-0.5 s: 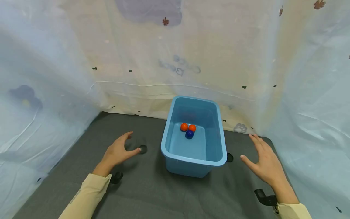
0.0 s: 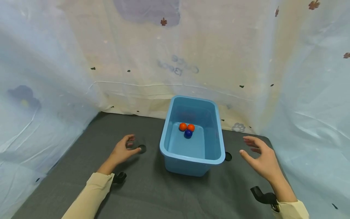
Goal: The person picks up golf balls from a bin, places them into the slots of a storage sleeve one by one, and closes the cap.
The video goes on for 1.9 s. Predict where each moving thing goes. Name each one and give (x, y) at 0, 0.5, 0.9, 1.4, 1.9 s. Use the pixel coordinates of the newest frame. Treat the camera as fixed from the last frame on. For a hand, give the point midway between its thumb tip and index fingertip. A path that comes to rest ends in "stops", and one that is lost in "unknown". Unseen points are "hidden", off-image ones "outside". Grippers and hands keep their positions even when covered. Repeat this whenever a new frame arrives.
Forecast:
clear plastic storage sleeve: (139, 138) (139, 138) (139, 138) (133, 138) (132, 137)
right hand: (240, 146) (236, 137) (228, 127) (214, 111) (193, 100)

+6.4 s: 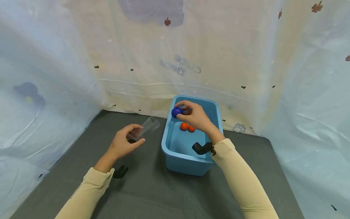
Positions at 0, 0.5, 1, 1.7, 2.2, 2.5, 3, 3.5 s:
clear plastic storage sleeve: (144, 130) (148, 132) (152, 133) (153, 136) (150, 137) (149, 136) stops
blue golf ball: (177, 113) (169, 119) (168, 124) (144, 143) (139, 145) stops
left hand: (141, 135) (144, 136) (147, 138) (148, 141) (146, 141) (145, 141) stops
right hand: (174, 112) (165, 119) (164, 124) (165, 128) (170, 123) (172, 121) (174, 116) (177, 116)

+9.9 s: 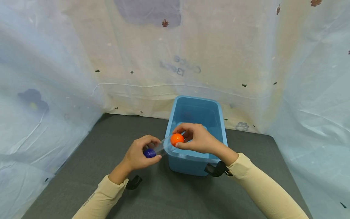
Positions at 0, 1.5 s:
orange golf ball: (177, 140) (156, 149)
right hand: (172, 142) (174, 123)

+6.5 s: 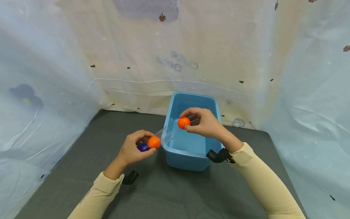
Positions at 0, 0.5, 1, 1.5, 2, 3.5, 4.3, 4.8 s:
clear plastic storage sleeve: (155, 141) (156, 143) (160, 147) (162, 148) (164, 149) (156, 144) (153, 144) (151, 143)
blue golf ball: (143, 147) (145, 149) (148, 152) (151, 153) (153, 153) (145, 151) (142, 151) (141, 151)
orange golf ball: (154, 143) (156, 144) (160, 148) (162, 148) (164, 150) (155, 145) (152, 145) (151, 145)
orange golf ball: (184, 123) (180, 133) (179, 139) (181, 141) (176, 145) (164, 138) (161, 138) (159, 137)
left hand: (152, 145) (153, 146) (158, 150) (160, 151) (162, 152) (153, 147) (150, 146) (148, 146)
right hand: (181, 124) (177, 133) (176, 140) (178, 142) (185, 139) (224, 142) (224, 150) (224, 151)

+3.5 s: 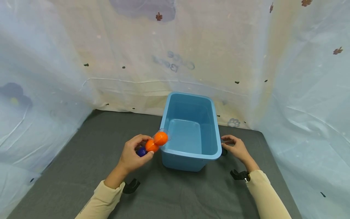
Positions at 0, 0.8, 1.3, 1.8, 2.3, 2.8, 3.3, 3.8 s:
black round cap: (224, 151) (226, 149) (226, 149) (229, 145) (232, 136) (226, 130) (211, 134) (195, 136)
right hand: (220, 142) (220, 150) (220, 151) (223, 146) (227, 136) (222, 130) (209, 133) (196, 138)

